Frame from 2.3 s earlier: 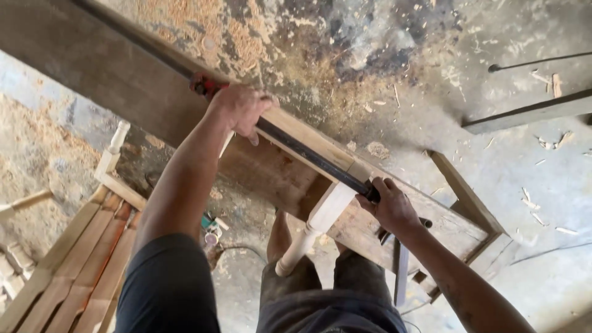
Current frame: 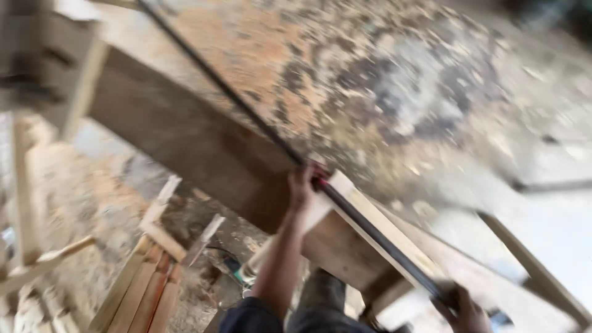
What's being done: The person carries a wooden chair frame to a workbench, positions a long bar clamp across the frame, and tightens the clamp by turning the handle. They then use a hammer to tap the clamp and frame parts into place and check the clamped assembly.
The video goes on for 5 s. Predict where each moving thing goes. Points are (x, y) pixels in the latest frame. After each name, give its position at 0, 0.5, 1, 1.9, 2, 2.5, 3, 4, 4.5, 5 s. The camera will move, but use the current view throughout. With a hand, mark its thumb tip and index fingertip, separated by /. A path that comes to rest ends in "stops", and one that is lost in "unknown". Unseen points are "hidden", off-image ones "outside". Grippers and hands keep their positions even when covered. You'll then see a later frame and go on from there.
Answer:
long metal bar clamp with red jaw: (316, 178) (319, 165) (302, 159) (325, 163) (327, 162) (336, 167) (328, 165) (317, 153) (317, 156) (334, 182)
pale wooden chair frame with two turned legs: (381, 236) (375, 207) (369, 208) (384, 214) (386, 216) (393, 219) (389, 219) (373, 221) (365, 225) (379, 243)
left hand: (310, 162)/(320, 171) (315, 147)/(320, 152) (295, 145)/(302, 150) (434, 288)/(454, 244) (433, 291)/(453, 245) (429, 294)/(451, 244) (429, 291)/(448, 241) (402, 302)/(431, 265) (385, 308)/(415, 270) (388, 315)/(421, 274)

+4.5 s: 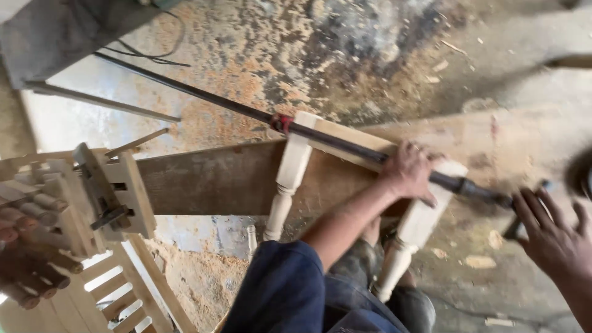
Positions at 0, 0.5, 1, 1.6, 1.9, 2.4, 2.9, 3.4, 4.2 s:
long metal bar clamp with red jaw: (282, 124) (289, 129) (291, 128) (285, 132) (282, 151) (284, 154) (282, 152) (286, 157) (291, 155)
pale wooden chair frame with two turned legs: (363, 149) (374, 153) (374, 152) (369, 161) (363, 183) (364, 192) (356, 182) (363, 191) (364, 187)
left hand: (436, 211)/(444, 156) (437, 214)/(445, 155) (401, 181)/(403, 137) (311, 130)/(319, 119) (317, 174)/(312, 139) (338, 195)/(339, 148) (438, 248)/(444, 204) (432, 255)/(440, 202) (429, 255)/(435, 199)
right hand: (517, 242)/(519, 196) (524, 230)/(518, 193) (471, 194)/(500, 165) (455, 207)/(473, 194) (442, 232)/(461, 219) (440, 239)/(460, 227) (468, 257)/(494, 235) (485, 264)/(489, 254) (505, 283)/(521, 251)

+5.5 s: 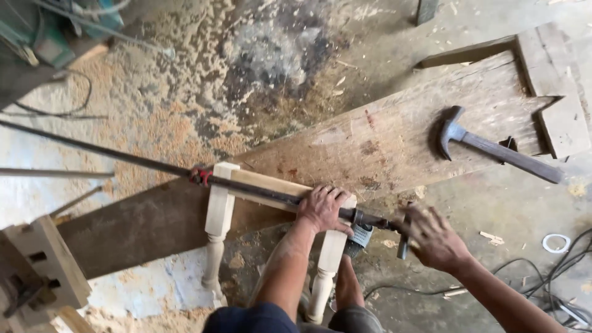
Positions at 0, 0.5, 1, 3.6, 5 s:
long metal bar clamp with red jaw: (202, 177) (198, 181) (204, 184) hidden (200, 189)
pale wooden chair frame with two turned legs: (280, 194) (275, 197) (284, 185) hidden (279, 170)
left hand: (353, 239)/(346, 194) (350, 236)/(342, 192) (361, 210)/(346, 169) (304, 78)/(303, 79) (334, 137)/(338, 126)
right hand: (400, 243)/(403, 209) (385, 225)/(390, 223) (401, 180)/(400, 198) (401, 158)/(410, 148) (469, 148)/(485, 139)

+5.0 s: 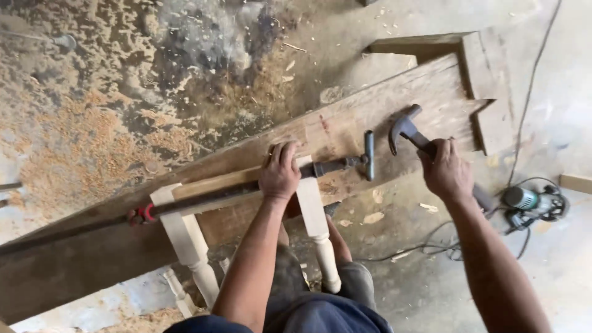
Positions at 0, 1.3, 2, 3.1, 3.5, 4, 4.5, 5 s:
long metal bar clamp with red jaw: (144, 215) (140, 217) (140, 217) (137, 207) (139, 210) (141, 209) (132, 211) (140, 206)
pale wooden chair frame with two turned legs: (236, 187) (227, 196) (227, 196) (225, 182) (228, 183) (230, 184) (218, 186) (228, 182)
steel claw hammer: (430, 151) (358, 237) (330, 249) (301, 213) (326, 201) (276, 183) (254, 288) (194, 257)
small metal nail: hidden (326, 246) (290, 231) hidden hidden hidden hidden hidden
left hand: (293, 149)/(297, 138) (318, 248)/(322, 238) (315, 259)/(313, 248) (250, 165)/(245, 158) (254, 166)/(250, 158) (257, 166)/(252, 159) (162, 169)/(167, 173) (160, 173)/(167, 179)
right hand: (420, 150)/(434, 141) (341, 245)/(338, 241) (319, 265)/(325, 258) (289, 222)/(301, 216) (313, 205)/(321, 198) (254, 204)/(260, 192) (258, 281)/(247, 294) (199, 242)/(191, 256)

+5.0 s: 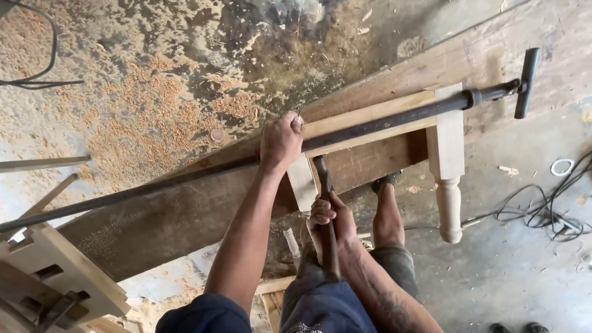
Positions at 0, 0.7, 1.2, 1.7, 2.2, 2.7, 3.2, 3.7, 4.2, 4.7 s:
steel claw hammer: (327, 208) (323, 207) (323, 201) (329, 200) (401, 236) (456, 217) (507, 223) (506, 180) (484, 159) (492, 154)
left hand: (295, 117)/(298, 125) (295, 113)/(298, 122) (293, 110)/(297, 120) (296, 107)/(297, 114) (353, 119)/(349, 115) (461, 118)/(459, 110) (462, 118)/(462, 109) (454, 115)/(457, 108) (450, 111)/(456, 104) (446, 108)/(454, 105)
right hand: (333, 192)/(331, 204) (335, 189)/(329, 198) (328, 185)/(326, 200) (335, 179)/(334, 197) (398, 228)/(391, 229) (449, 225)/(451, 213) (497, 227)/(494, 222) (490, 195)/(497, 184) (472, 170)/(482, 161) (477, 167)/(489, 158)

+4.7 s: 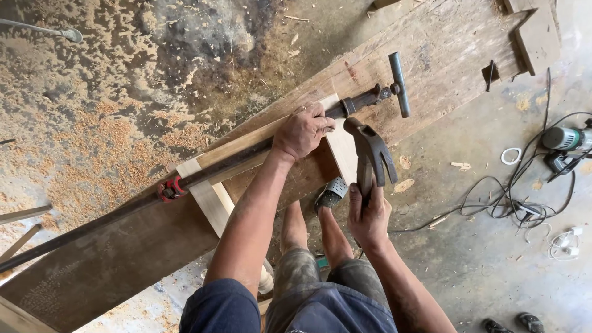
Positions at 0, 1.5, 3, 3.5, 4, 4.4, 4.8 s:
steel claw hammer: (365, 171) (357, 172) (354, 166) (369, 181) (347, 164) (348, 163) (353, 171)
left hand: (328, 130)/(334, 126) (303, 106)/(304, 103) (302, 113)/(303, 100) (303, 112)/(302, 98) (295, 110)/(290, 101) (229, 211)/(222, 206) (197, 200)/(192, 201)
right hand: (354, 185)/(364, 175) (348, 186)/(356, 176) (347, 184)/(345, 189) (352, 186)/(352, 181) (345, 170)/(347, 177) (346, 169)/(350, 179) (347, 170)/(361, 187)

